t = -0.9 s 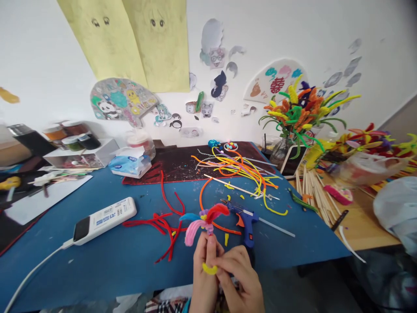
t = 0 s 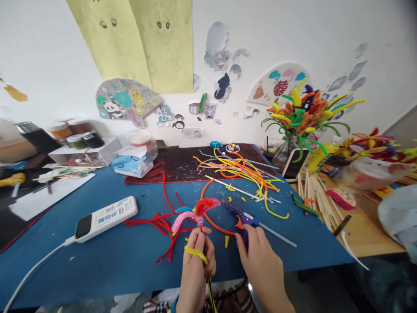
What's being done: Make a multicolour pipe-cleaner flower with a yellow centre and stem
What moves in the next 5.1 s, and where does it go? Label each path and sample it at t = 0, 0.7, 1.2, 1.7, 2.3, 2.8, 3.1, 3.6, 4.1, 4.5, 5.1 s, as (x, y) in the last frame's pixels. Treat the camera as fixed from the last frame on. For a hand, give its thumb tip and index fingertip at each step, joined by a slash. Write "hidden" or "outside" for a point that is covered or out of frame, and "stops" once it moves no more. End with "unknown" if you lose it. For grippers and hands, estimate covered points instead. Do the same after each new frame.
multicolour pipe-cleaner flower: (197, 216) (188, 211) (192, 215) (195, 217) (196, 218) (194, 220) (190, 218) (191, 217) (195, 217) (200, 219) (203, 196)
yellow pipe cleaner: (204, 260) (197, 262) (198, 266) (202, 272) (204, 272) (203, 271) (198, 271) (200, 269) (202, 270) (206, 271) (234, 226)
blue hot glue gun: (245, 222) (265, 229) (250, 245) (243, 243) (243, 242) (245, 242) (255, 226) (247, 221) (241, 222) (244, 224) (244, 224)
left hand: (202, 229)/(208, 234) (197, 231)/(202, 225) (198, 236)/(206, 244) (201, 243)/(210, 246) (202, 244)/(211, 246) (201, 243)/(208, 247) (198, 239)/(205, 247) (201, 237)/(208, 244) (205, 237)/(210, 244) (214, 246)/(217, 253) (211, 219)/(217, 220)
right hand: (240, 237)/(244, 230) (264, 229)/(260, 225) (233, 248)/(235, 255) (228, 244)/(226, 241) (228, 242)/(226, 241) (234, 239)/(229, 245) (244, 225)/(240, 231) (247, 221)/(242, 224) (249, 219)/(253, 230) (216, 278)/(205, 271) (246, 223)/(236, 224)

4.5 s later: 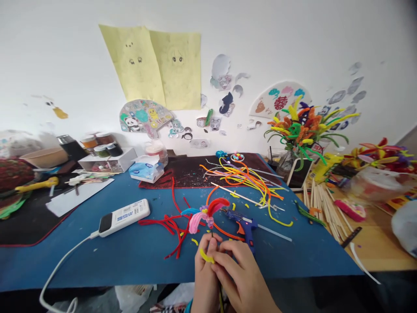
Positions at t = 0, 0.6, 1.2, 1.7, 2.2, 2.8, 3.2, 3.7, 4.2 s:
multicolour pipe-cleaner flower: (205, 217) (208, 195) (200, 188) (187, 184) (199, 177) (204, 188) (205, 191) (209, 191) (208, 193)
yellow pipe cleaner: (210, 259) (231, 217) (221, 207) (256, 207) (268, 203) (253, 205) (250, 207) (249, 209) (248, 211)
left hand: (217, 238)/(220, 246) (214, 214)/(220, 216) (208, 200)/(212, 209) (208, 190)/(206, 200) (204, 188)/(215, 192) (211, 197)/(218, 209) (216, 199)/(222, 210) (218, 201)/(225, 210) (218, 199)/(224, 213)
right hand: (219, 265)/(209, 259) (241, 215)/(233, 216) (226, 200)/(224, 206) (228, 194)/(230, 203) (236, 188)/(234, 192) (232, 188)/(232, 198) (226, 185)/(232, 197) (222, 185)/(234, 195) (217, 187)/(236, 193)

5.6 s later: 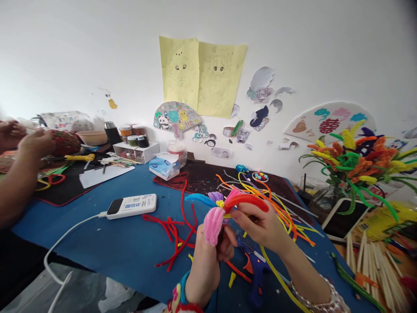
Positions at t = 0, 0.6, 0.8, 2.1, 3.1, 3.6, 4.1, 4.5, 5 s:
multicolour pipe-cleaner flower: (220, 211) (221, 209) (221, 209) (223, 216) (227, 218) (227, 216) (246, 241) (289, 310) (275, 264)
yellow pipe cleaner: (265, 254) (263, 253) (263, 253) (258, 263) (262, 288) (260, 280) (218, 222) (253, 232) (366, 202)
left hand: (217, 212)/(233, 246) (220, 211)/(231, 248) (220, 210)/(230, 250) (222, 214)/(226, 260) (226, 219)/(222, 265) (225, 215)/(229, 254) (236, 237)/(235, 263) (277, 299)/outside (256, 266)/(259, 256)
right hand: (232, 212)/(254, 226) (233, 210)/(254, 226) (231, 210)/(248, 227) (229, 214)/(228, 226) (219, 218)/(218, 229) (222, 217)/(222, 227) (227, 235)/(231, 230) (254, 244)/(252, 251) (267, 232)/(272, 235)

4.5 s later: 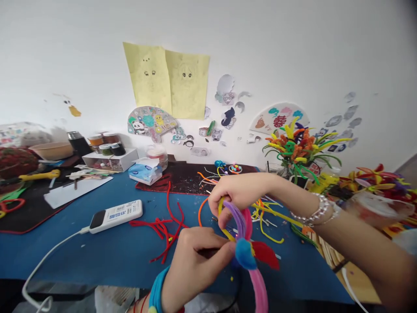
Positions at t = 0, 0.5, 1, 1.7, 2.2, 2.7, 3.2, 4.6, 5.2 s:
multicolour pipe-cleaner flower: (244, 249) (239, 227) (198, 159) (180, 164) (177, 156) (178, 157) (169, 162) (196, 168) (193, 166)
yellow pipe cleaner: (222, 209) (272, 174) (251, 156) (189, 180) (197, 172) (187, 178) (189, 179) (211, 208) (214, 179)
left hand: (236, 243)/(236, 265) (227, 232)/(229, 225) (198, 194)/(197, 207) (175, 171)/(179, 192) (180, 163)/(177, 182) (180, 167)/(189, 168) (177, 175)/(176, 179) (195, 174)/(193, 196) (194, 174)/(195, 187)
right hand: (223, 216)/(222, 222) (227, 204)/(229, 205) (180, 180)/(185, 197) (201, 185)/(194, 185) (202, 173)/(202, 178) (195, 181)/(193, 185) (201, 182)/(199, 186) (203, 168)/(199, 169) (201, 175)/(198, 175)

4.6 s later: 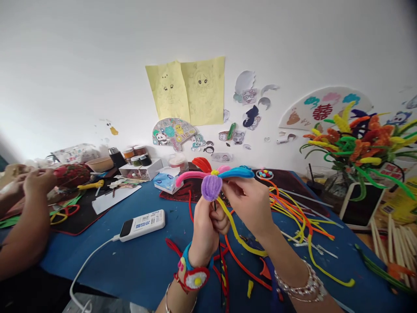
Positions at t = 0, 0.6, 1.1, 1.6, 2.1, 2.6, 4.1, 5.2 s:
multicolour pipe-cleaner flower: (214, 180) (210, 178) (212, 178) (216, 177) (222, 173) (223, 168) stops
yellow pipe cleaner: (236, 232) (237, 194) (223, 183) (247, 184) (255, 181) (255, 179) (280, 198) (229, 173)
left hand: (213, 188)/(212, 214) (212, 188)/(215, 203) (211, 191)/(210, 207) (215, 188)/(218, 188) (220, 177)/(221, 176) (223, 173)/(226, 176) (225, 169)/(224, 173) (227, 176)/(220, 188)
right hand: (223, 180)/(218, 180) (221, 189)/(217, 188) (222, 182)/(226, 169) (228, 179)/(231, 170) (234, 176)/(236, 167) (236, 174)/(238, 163) (232, 177)/(227, 170) (231, 171)/(235, 177)

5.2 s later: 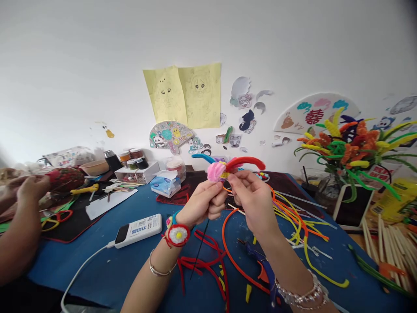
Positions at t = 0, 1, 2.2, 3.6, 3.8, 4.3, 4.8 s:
multicolour pipe-cleaner flower: (222, 170) (219, 176) (220, 162) (205, 168) (210, 167) (215, 173) (231, 155)
yellow pipe cleaner: (226, 177) (227, 182) (223, 175) (220, 176) (219, 177) (212, 180) (234, 165)
left hand: (225, 181)/(218, 192) (227, 196)/(229, 198) (215, 176)/(221, 183) (206, 172)/(209, 191) (207, 174)/(208, 196) (217, 179)/(208, 202) (229, 163)/(229, 174)
right hand: (229, 176)/(232, 181) (223, 180)/(234, 181) (228, 179)/(228, 178) (227, 178)/(225, 182) (226, 179)/(224, 183) (221, 180)/(218, 183) (237, 163)/(235, 165)

